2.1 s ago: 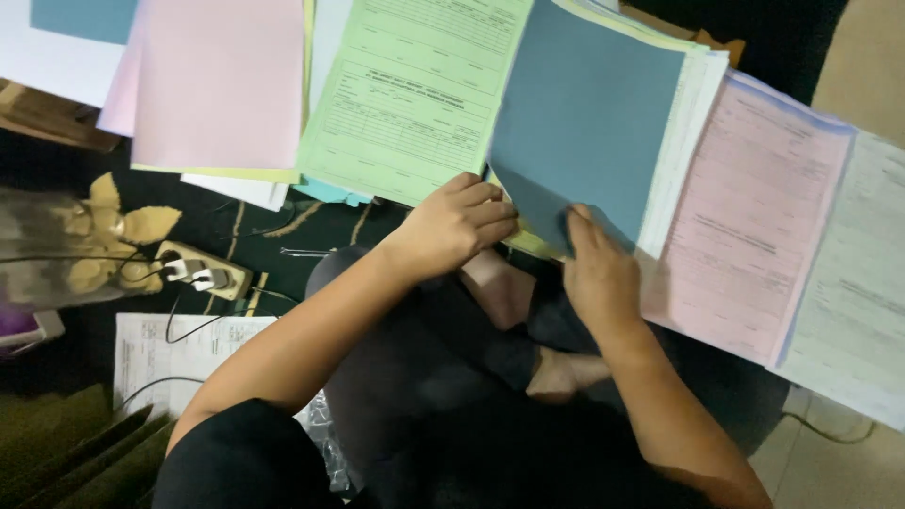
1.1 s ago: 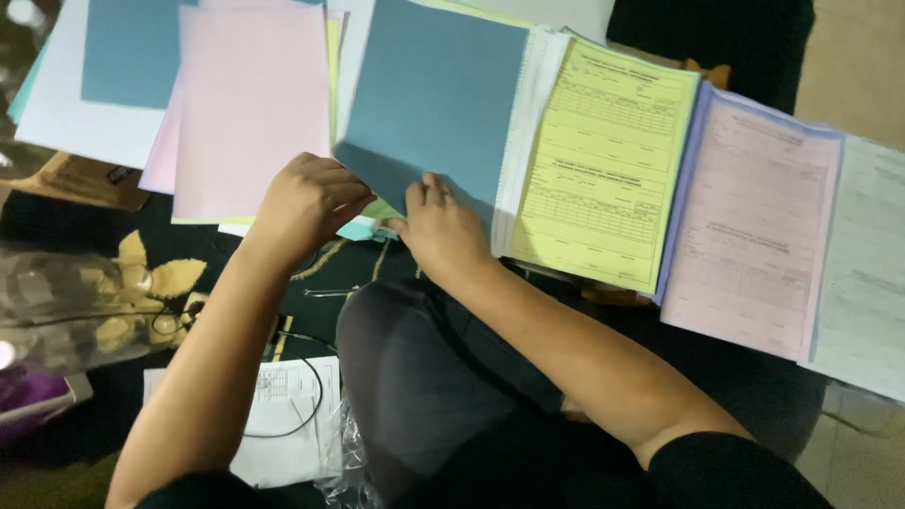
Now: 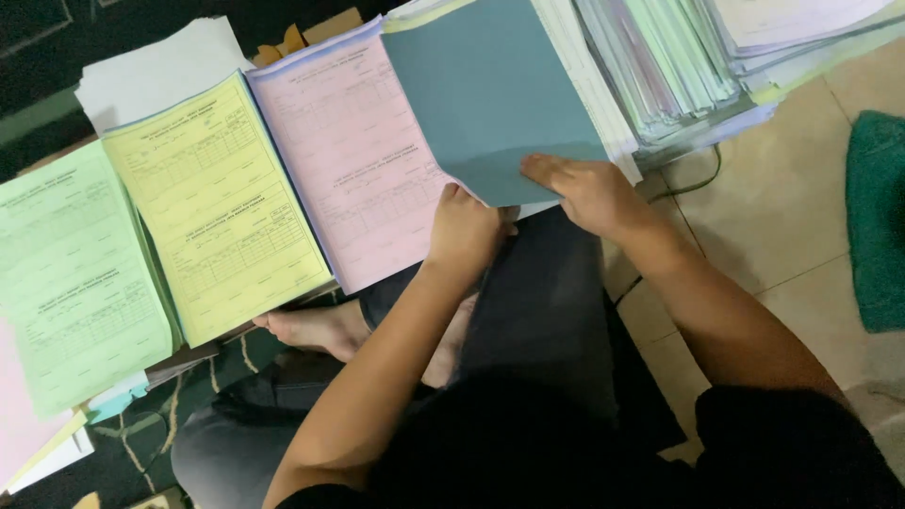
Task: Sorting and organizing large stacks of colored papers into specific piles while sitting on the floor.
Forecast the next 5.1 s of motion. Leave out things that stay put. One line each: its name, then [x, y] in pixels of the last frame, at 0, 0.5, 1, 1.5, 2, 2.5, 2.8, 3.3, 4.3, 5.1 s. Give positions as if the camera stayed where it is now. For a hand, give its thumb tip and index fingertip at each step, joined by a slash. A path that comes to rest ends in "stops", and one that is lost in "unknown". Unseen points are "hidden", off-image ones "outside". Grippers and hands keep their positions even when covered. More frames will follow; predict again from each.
bundle of colored forms with blue cover sheet: [502, 96] [503, 76] [360, 151] [145, 149] [194, 190] [200, 191] [199, 193] [171, 194] [67, 238] [49, 251]
left hand: [509, 215]/[500, 203] [450, 214]/[436, 203] [375, 264]/[375, 264] [255, 315]/[231, 289] [243, 301]/[229, 304] [239, 303]/[226, 309] [232, 298]/[222, 309] [151, 303]/[158, 299] [87, 355]/[88, 340] [44, 360]/[51, 359]
right hand: [557, 178]/[523, 166] [574, 147]/[577, 131] [421, 246]/[394, 225] [225, 176]/[205, 173] [274, 263]/[250, 251] [283, 267]/[256, 256] [278, 269]/[252, 253] [275, 246]/[306, 238] [131, 303]/[128, 294] [123, 315]/[114, 302]

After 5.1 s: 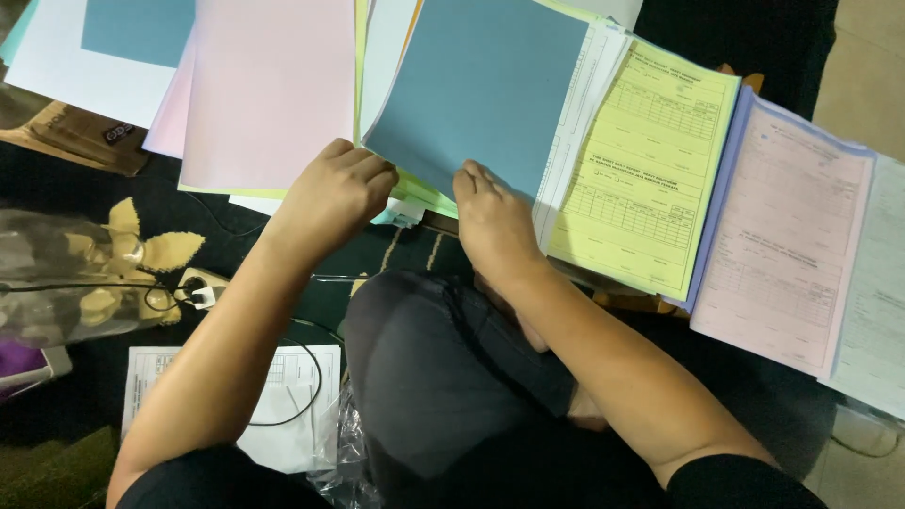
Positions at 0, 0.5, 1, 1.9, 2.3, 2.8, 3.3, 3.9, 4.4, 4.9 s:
bundle of colored forms with blue cover sheet: [488, 96] [580, 66] outside outside outside outside outside outside outside [780, 231]
left hand: [387, 179]/[387, 181] [546, 253]/[562, 248] [817, 395]/[831, 374] [833, 376]/[835, 383] [834, 378]/[839, 386] [823, 401]/[851, 384] [807, 396]/[820, 374] [852, 392]/[835, 386] [691, 355]/[716, 320] [683, 323]/[681, 318]
right hand: [458, 192]/[459, 173] [600, 141]/[579, 144] outside [877, 405]/[874, 373] [863, 407]/[867, 372] [849, 400]/[860, 368] [854, 409]/[871, 373] [842, 402]/[869, 375] outside [771, 346]/[748, 313]

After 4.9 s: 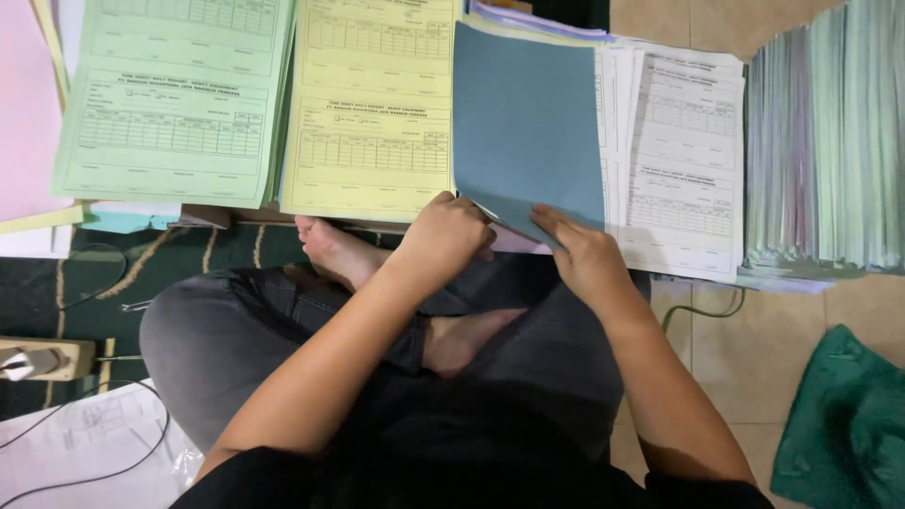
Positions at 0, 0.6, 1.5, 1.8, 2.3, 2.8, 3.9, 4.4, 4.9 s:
bundle of colored forms with blue cover sheet: [534, 130] [536, 132] [416, 44] [181, 2] [196, 49] [192, 53] [720, 153] [720, 159] [624, 88]
left hand: [484, 242]/[481, 238] [485, 225]/[481, 240] [207, 157]/[175, 125] [168, 191]/[165, 172] [159, 181]/[159, 162] [122, 157]/[119, 161] [648, 278]/[650, 255] [681, 254]/[674, 255] [533, 255]/[533, 234]
right hand: [562, 242]/[532, 216] [570, 247]/[558, 214] [454, 113]/[479, 101] [219, 85]/[217, 71] [231, 154]/[238, 153] [194, 185]/[218, 145] [722, 251]/[702, 227] [696, 264]/[682, 226] [630, 197]/[605, 174]

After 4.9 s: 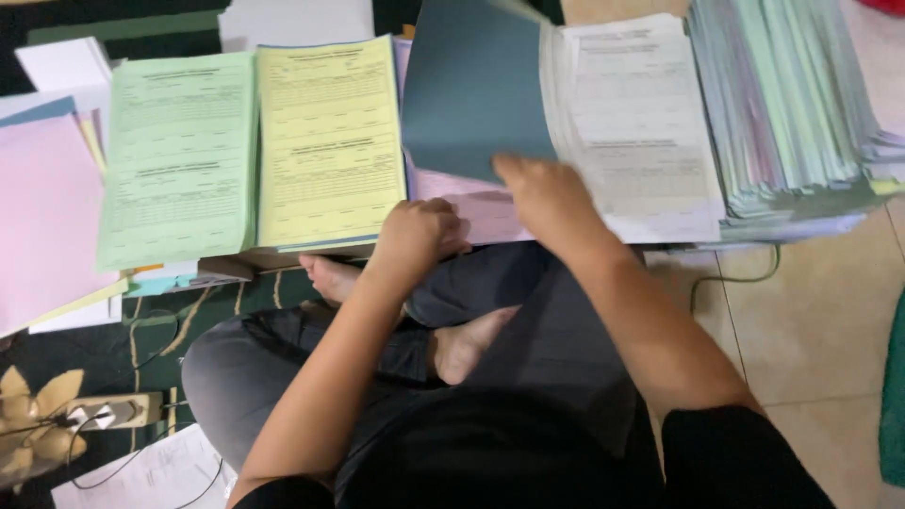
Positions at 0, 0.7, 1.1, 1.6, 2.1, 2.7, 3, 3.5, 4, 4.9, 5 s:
bundle of colored forms with blue cover sheet: [484, 88] [457, 126] [268, 85] [278, 122] [291, 128] [277, 120] [211, 64] [151, 140] [209, 92] [612, 126] [612, 125]
left hand: [461, 251]/[456, 232] [365, 208]/[363, 209] [293, 227]/[276, 221] [268, 209]/[259, 220] [287, 229]/[270, 223] [238, 201]/[233, 215] [170, 243]/[152, 210] [143, 244]/[146, 236] [232, 219]/[213, 204] [581, 249]/[579, 225] [579, 241]/[579, 226]
right hand: [524, 178]/[495, 163] [518, 203]/[532, 210] [320, 159]/[303, 143] [322, 221]/[312, 188] [320, 212]/[321, 195] [337, 200]/[341, 184] [240, 75]/[243, 62] [184, 209]/[196, 211] [287, 87]/[301, 79] [641, 223]/[619, 202] [637, 225]/[612, 201]

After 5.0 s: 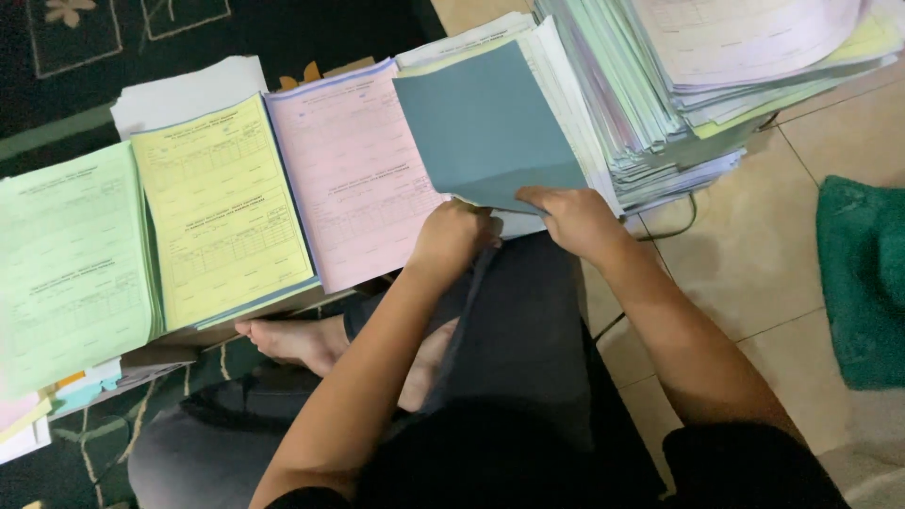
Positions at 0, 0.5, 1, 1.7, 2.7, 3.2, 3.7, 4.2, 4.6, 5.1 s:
bundle of colored forms with blue cover sheet: [492, 124] [515, 109] [366, 163] [203, 174] outside [69, 240] [20, 230] [366, 183] [346, 131] [348, 172]
left hand: [495, 239]/[491, 226] [418, 241]/[408, 225] [369, 266]/[368, 264] [249, 291]/[239, 281] [106, 362]/[87, 334] [94, 348]/[91, 337] outside [269, 221]/[261, 216] [261, 255]/[196, 199] [230, 200]/[163, 153]
right hand: [547, 209]/[518, 193] [582, 159]/[573, 137] [414, 254]/[397, 226] [260, 230]/[236, 217] [55, 231]/[50, 228] [133, 304]/[137, 295] [68, 253]/[120, 242] [434, 168]/[458, 155] [449, 180]/[463, 115] [445, 144]/[460, 81]

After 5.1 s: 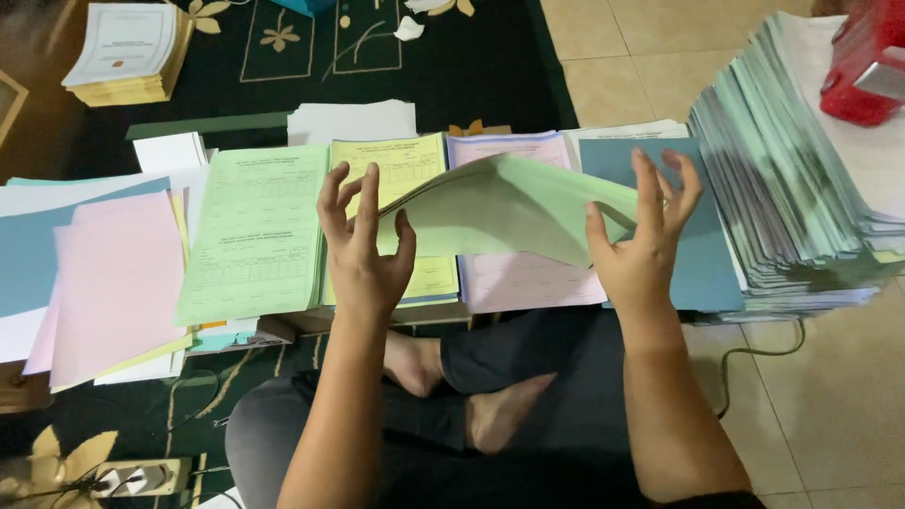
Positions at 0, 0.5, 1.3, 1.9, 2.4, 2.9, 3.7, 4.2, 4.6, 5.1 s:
bundle of colored forms with blue cover sheet: [506, 209] [494, 210] [506, 196] [507, 148] [487, 195] [515, 218] [536, 213] [526, 174] [523, 214] [505, 216]
left hand: [394, 212]/[375, 163] [405, 201]/[397, 187] [423, 239]/[394, 208] [409, 238]/[400, 201] [459, 231]/[466, 194] [416, 226]/[385, 191] [430, 224]/[393, 181] [414, 233]/[421, 196] [419, 226]/[418, 185] [401, 209]/[352, 164]
right hand: [589, 203]/[631, 153] [558, 199]/[585, 195] [592, 229]/[614, 194] [602, 228]/[613, 190] [543, 239]/[532, 209] [604, 227]/[621, 199] [613, 225]/[631, 203] [596, 224]/[590, 206] [617, 217]/[674, 176] [606, 204]/[631, 163]

